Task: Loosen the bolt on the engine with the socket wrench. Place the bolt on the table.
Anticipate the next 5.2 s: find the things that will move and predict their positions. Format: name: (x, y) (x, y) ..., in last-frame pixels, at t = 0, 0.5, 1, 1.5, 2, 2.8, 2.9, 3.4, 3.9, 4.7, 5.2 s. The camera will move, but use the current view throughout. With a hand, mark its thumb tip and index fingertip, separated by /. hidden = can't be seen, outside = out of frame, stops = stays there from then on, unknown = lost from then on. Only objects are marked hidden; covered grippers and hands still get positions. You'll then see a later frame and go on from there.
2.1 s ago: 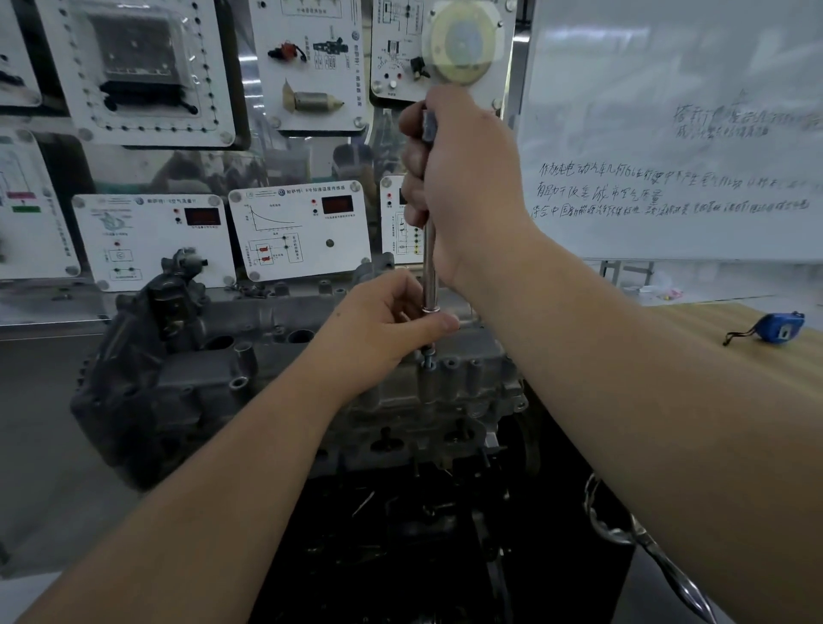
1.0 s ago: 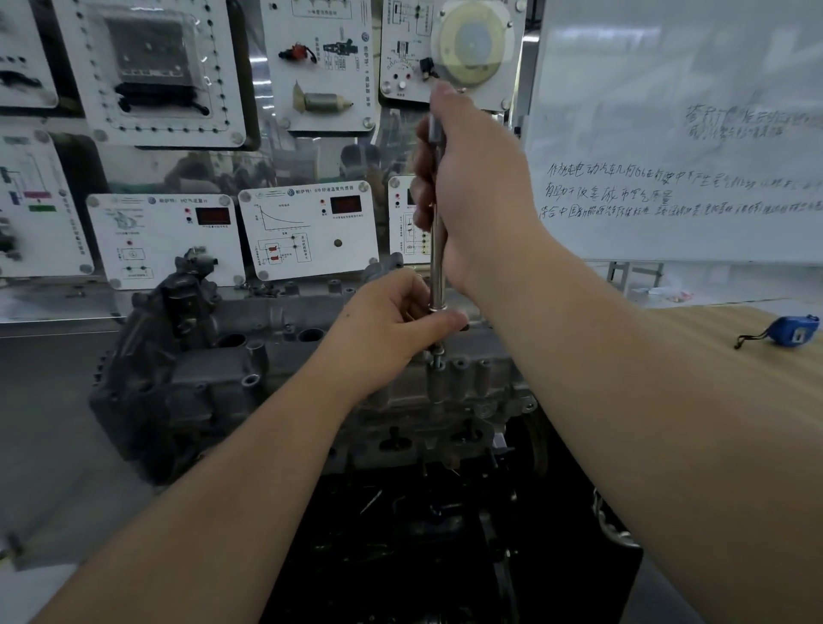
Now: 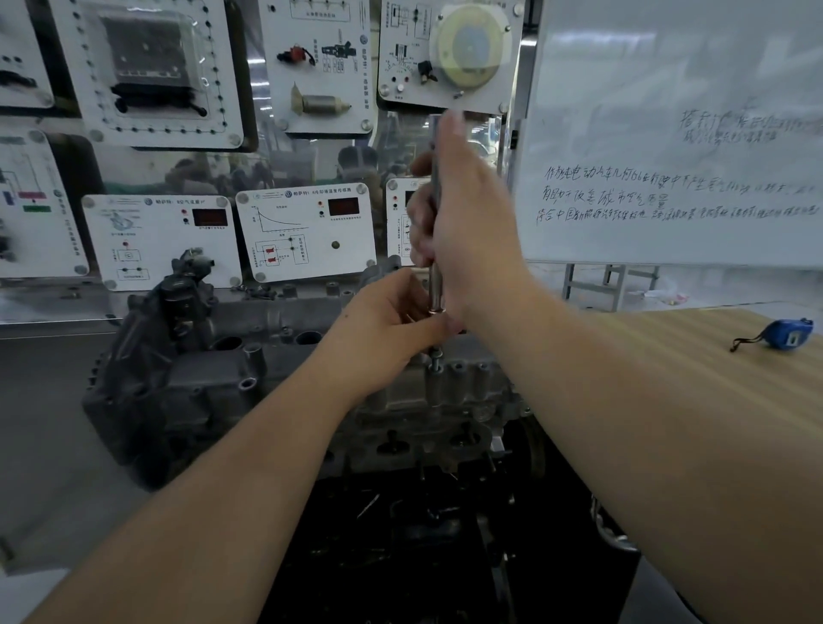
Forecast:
long chrome socket wrench: (436, 234) (441, 232) (467, 190) (519, 258) outside hidden hidden hidden outside (570, 245) (535, 255)
dark steel bolt: (436, 364) (439, 361) (442, 359) (442, 346) (750, 362) outside outside hidden hidden hidden hidden
left hand: (469, 324)/(445, 315) (443, 369)/(440, 355) (450, 356)/(443, 332) (447, 317)/(441, 305) (727, 319)/(718, 315) outside outside outside outside (489, 323)/(501, 309) (535, 323)/(529, 330)
right hand: (444, 121)/(414, 186) (444, 184)/(412, 208) (474, 141)/(434, 160) (527, 203)/(490, 224) outside/(779, 276) unknown

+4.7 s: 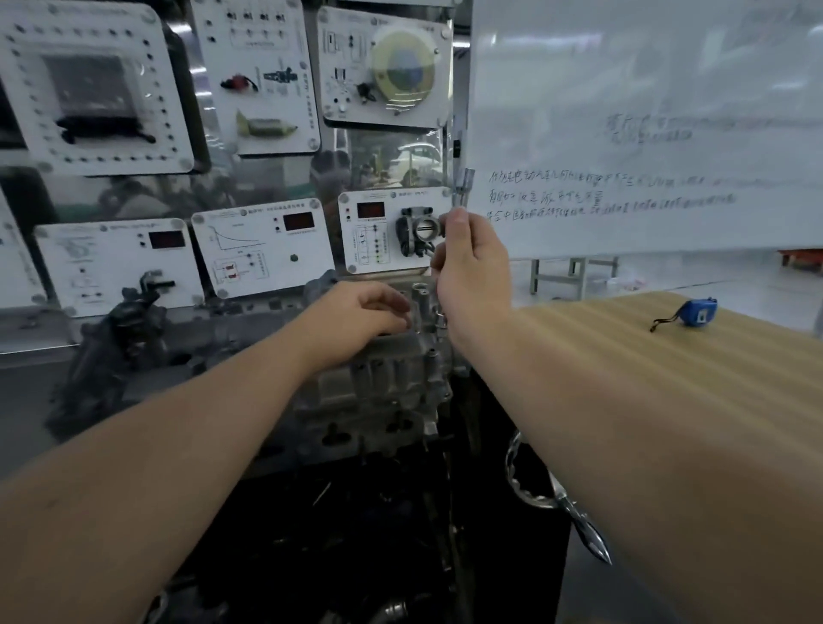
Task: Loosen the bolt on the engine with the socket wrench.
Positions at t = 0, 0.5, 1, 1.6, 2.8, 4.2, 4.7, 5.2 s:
long chrome socket wrench: (454, 257) (431, 266) (443, 260) (430, 256) (444, 254) stops
left hand: (403, 324)/(411, 312) (440, 322)/(441, 327) (440, 321)/(447, 312) (441, 314)/(443, 318) (439, 313)/(442, 321) (445, 318)/(447, 319) stops
right hand: (456, 207)/(431, 230) (424, 219)/(403, 249) (425, 255)/(423, 252) (421, 260)/(415, 259) (436, 267)/(425, 257) (433, 271)/(428, 280) (434, 273)/(424, 269) (429, 278)/(419, 273)

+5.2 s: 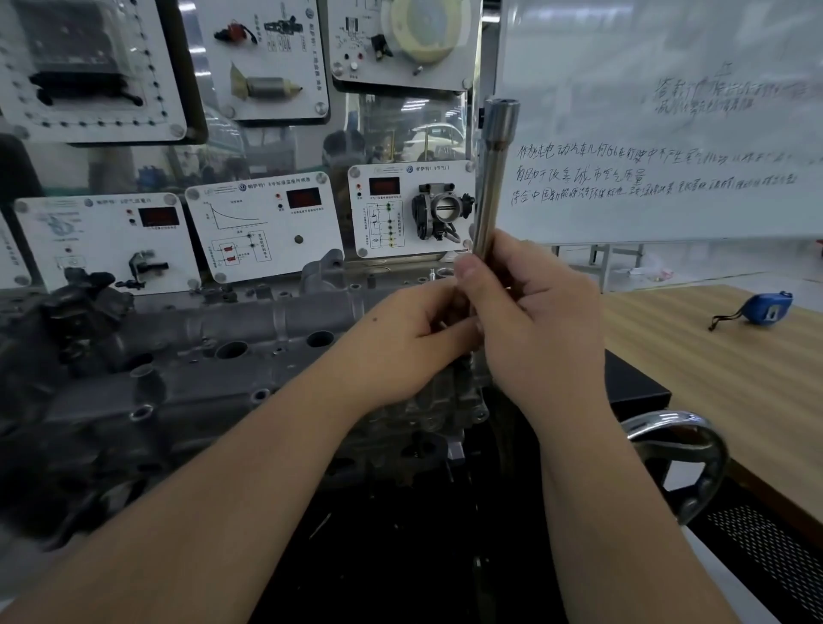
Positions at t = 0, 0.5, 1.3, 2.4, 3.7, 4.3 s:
left hand: (485, 316)/(485, 321) (481, 323)/(478, 314) (475, 315)/(484, 325) (482, 310)/(489, 304) (467, 305)/(480, 315) (468, 304)/(484, 309)
right hand: (467, 258)/(452, 251) (463, 254)/(455, 244) (486, 246)/(506, 174) (462, 258)/(479, 210) (478, 256)/(470, 214) (469, 256)/(472, 202)

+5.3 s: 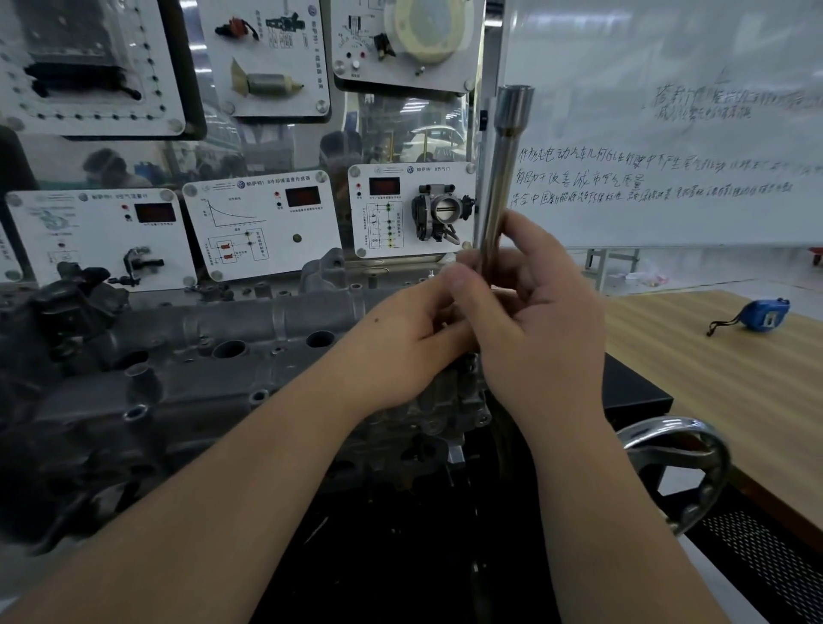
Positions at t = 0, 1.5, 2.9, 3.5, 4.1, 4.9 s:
long chrome socket wrench: (494, 221) (493, 219) (511, 222) (507, 220) (500, 220) (497, 217)
left hand: (486, 315)/(505, 293) (482, 311)/(502, 305) (481, 311)/(495, 320) (483, 313)/(499, 312) (486, 318)/(493, 322) (484, 313)/(502, 310)
right hand: (462, 257)/(501, 192) (474, 256)/(482, 203) (500, 250)/(512, 189) (483, 252)/(470, 235) (481, 251)/(466, 246) (471, 250)/(465, 234)

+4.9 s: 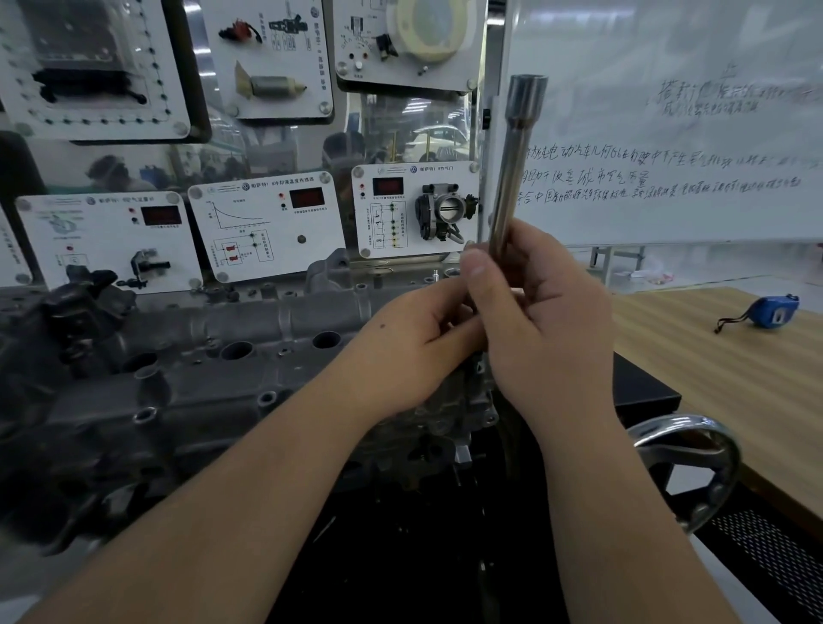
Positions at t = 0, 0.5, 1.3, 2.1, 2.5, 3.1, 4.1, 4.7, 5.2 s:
long chrome socket wrench: (503, 215) (500, 212) (504, 210) (508, 210) (501, 208) (487, 211) (499, 205) (522, 207) (516, 205)
left hand: (490, 311)/(508, 308) (489, 306)/(502, 299) (482, 302)/(493, 315) (491, 313)/(500, 300) (496, 311)/(516, 295) (491, 316)/(510, 298) (490, 305)/(510, 288) (493, 312)/(500, 299) (493, 306)/(505, 292)
right hand: (477, 248)/(471, 233) (480, 244)/(481, 206) (497, 240)/(481, 219) (486, 240)/(478, 242) (471, 244)/(475, 213) (463, 247)/(456, 234) (472, 245)/(470, 224) (497, 239)/(480, 243) (497, 238)/(478, 257)

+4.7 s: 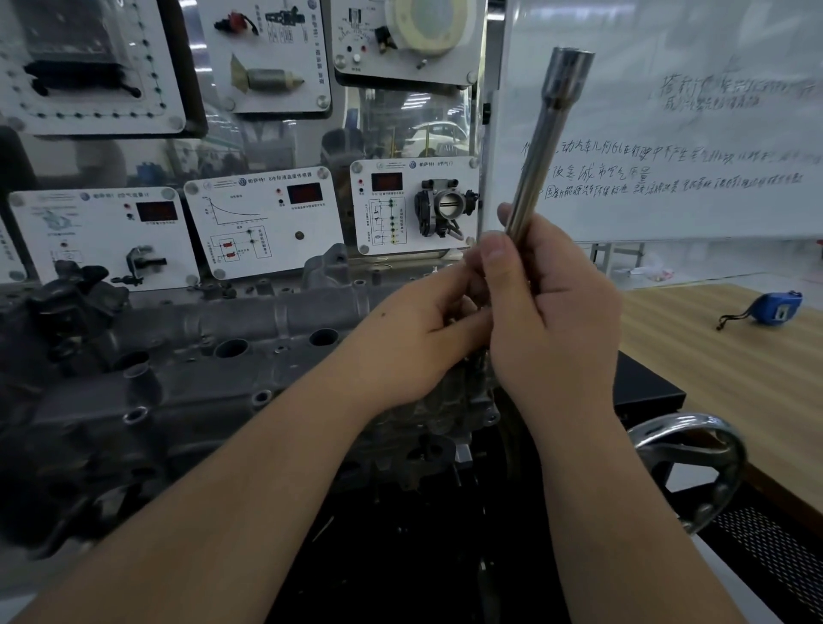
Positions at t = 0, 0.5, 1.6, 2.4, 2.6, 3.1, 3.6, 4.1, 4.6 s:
long chrome socket wrench: (526, 199) (520, 198) (508, 197) (532, 200) (519, 201) (523, 202) (514, 196) (513, 196) (520, 197)
left hand: (495, 308)/(502, 295) (495, 302)/(507, 288) (494, 300)/(503, 294) (494, 299)/(508, 315) (496, 302)/(504, 305) (499, 304)/(508, 308) (495, 293)/(498, 314) (492, 300)/(499, 311) (499, 304)/(503, 309)
right hand: (501, 232)/(482, 237) (500, 232)/(481, 252) (495, 233)/(486, 210) (512, 237)/(529, 164) (497, 240)/(511, 172) (496, 234)/(487, 227) (496, 234)/(482, 231) (499, 233)/(486, 219) (498, 229)/(510, 183)

